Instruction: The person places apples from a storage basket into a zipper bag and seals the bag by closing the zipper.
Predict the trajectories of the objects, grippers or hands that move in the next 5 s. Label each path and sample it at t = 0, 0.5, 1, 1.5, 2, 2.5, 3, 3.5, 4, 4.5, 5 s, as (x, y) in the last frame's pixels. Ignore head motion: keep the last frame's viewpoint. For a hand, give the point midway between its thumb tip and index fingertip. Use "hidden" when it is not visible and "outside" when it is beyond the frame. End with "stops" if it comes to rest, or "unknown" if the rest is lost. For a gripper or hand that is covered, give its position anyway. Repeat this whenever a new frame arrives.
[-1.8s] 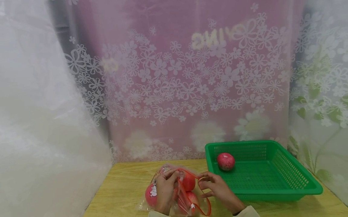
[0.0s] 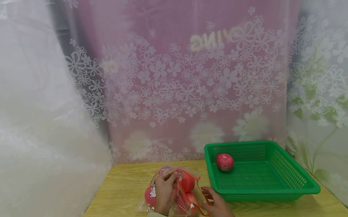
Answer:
clear zipper bag with red zip: (175, 193) (176, 193) (176, 194) (176, 194) (175, 193) (175, 191) (175, 189) (174, 188) (174, 184) (177, 182) (179, 182)
pale red-yellow apple: (189, 200) (189, 200) (189, 200) (189, 200) (183, 200) (179, 199) (177, 198) (179, 196) (179, 194) (180, 195) (184, 195)
left hand: (181, 169) (181, 169) (180, 169) (179, 169) (175, 167) (168, 165) (164, 163) (161, 162) (156, 161) stops
right hand: (203, 193) (206, 198) (208, 202) (207, 202) (203, 197) (199, 189) (198, 179) (199, 170) (197, 159) (196, 149) (198, 149)

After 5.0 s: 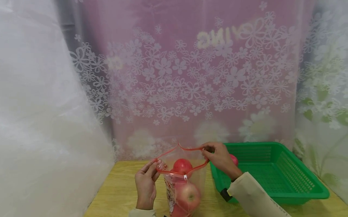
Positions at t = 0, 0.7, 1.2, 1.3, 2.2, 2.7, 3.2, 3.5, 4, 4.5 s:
pale red-yellow apple: (188, 196) (192, 195) (194, 193) (194, 192) (194, 190) stops
left hand: (160, 159) (164, 159) (164, 158) stops
right hand: (203, 150) (205, 152) (206, 153) (206, 154) (209, 153) (211, 153) (219, 147) (225, 145) (234, 145) (237, 146)

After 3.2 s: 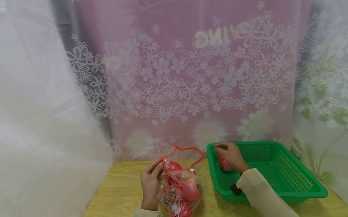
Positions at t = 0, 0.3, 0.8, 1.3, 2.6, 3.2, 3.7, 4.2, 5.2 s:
right hand: (218, 147) (223, 145) (233, 144) (236, 146) (239, 153) (234, 156) stops

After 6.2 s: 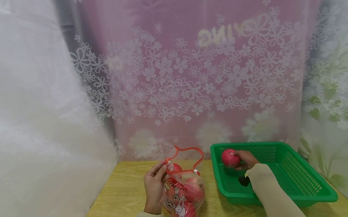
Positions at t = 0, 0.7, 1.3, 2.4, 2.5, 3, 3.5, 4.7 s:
deep pink-red apple: (231, 159) (229, 154) (224, 149) (210, 144) (209, 144) (201, 147) (195, 152) (189, 157)
right hand: (237, 152) (235, 147) (229, 143) (217, 137) (214, 137) (205, 140) (198, 144) (192, 150)

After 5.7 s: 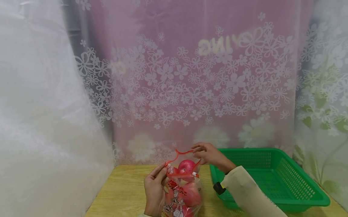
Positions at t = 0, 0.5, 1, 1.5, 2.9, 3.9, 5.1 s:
deep pink-red apple: (187, 169) (187, 169) (187, 169) (187, 169) (185, 171) (176, 174) (175, 177)
left hand: (169, 163) (169, 163) (169, 163) (169, 163) (167, 163) (168, 162) (163, 159)
right hand: (194, 151) (197, 151) (198, 161) (197, 173) (196, 172) (200, 163) (202, 168)

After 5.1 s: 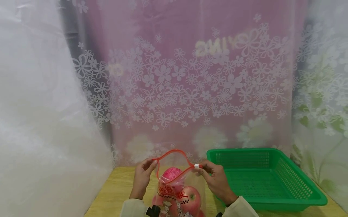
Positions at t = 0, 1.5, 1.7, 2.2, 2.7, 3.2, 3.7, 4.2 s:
pale red-yellow apple: (190, 199) (198, 185) (198, 181) (197, 183) stops
deep pink-red apple: (173, 178) (179, 174) (181, 169) (179, 173) (177, 180) stops
left hand: (161, 160) (152, 156) (150, 155) (149, 157) (149, 160) (151, 159) (155, 158) (173, 162)
right hand: (200, 169) (211, 157) (211, 154) (213, 157) (213, 160) stops

